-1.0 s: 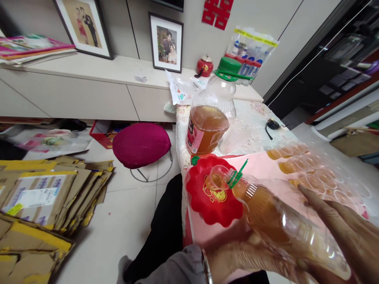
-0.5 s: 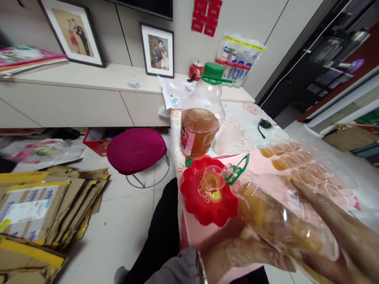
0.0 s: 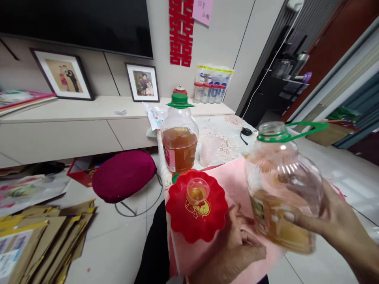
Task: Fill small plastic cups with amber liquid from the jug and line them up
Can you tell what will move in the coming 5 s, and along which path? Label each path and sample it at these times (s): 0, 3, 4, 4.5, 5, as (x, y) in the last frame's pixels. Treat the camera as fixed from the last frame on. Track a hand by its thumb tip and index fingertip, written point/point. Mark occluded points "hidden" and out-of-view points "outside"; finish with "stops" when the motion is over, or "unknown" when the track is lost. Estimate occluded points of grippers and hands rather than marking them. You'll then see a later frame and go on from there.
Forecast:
open clear plastic jug with green handle: (284, 193) (239, 157) stops
small clear plastic cup: (198, 192) (253, 212) (248, 162) stops
left hand: (270, 257)/(245, 207) (266, 257)/(262, 241) (271, 249)/(257, 236) unknown
right hand: (282, 205)/(294, 163) (267, 215)/(261, 222) (245, 161)/(247, 157) stops

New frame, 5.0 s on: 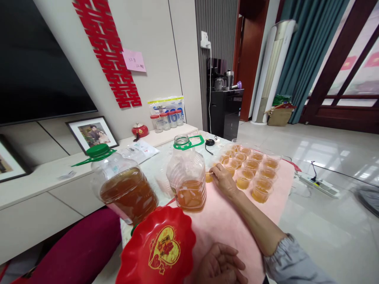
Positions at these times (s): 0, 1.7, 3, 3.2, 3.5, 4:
small clear plastic cup: hidden hidden (154, 231) (156, 239) (157, 239) (155, 249)
left hand: (239, 272)/(234, 256) (168, 182)/(164, 181) (144, 238)/(148, 245) (149, 247)/(155, 258) (150, 251)/(157, 260) (148, 257)/(159, 253)
right hand: (206, 175)/(208, 170) (208, 192)/(211, 190) (212, 190)/(212, 184) (205, 192)/(209, 173) (193, 187)/(204, 160) (191, 184)/(203, 161)

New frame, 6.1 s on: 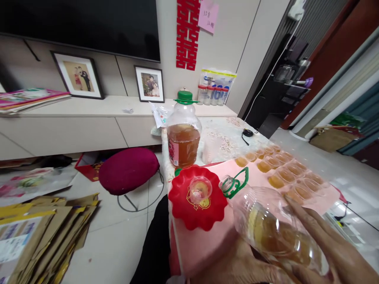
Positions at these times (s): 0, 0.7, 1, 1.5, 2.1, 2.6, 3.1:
open clear plastic jug with green handle: (275, 226) (266, 219) (263, 217) (260, 218) (258, 216) (256, 215) (260, 214)
right hand: (289, 253)/(288, 204) (282, 244)/(276, 196) (281, 242)/(274, 195) (281, 241)/(273, 192) (277, 238)/(268, 188) (277, 237)/(268, 188) (275, 235)/(266, 186)

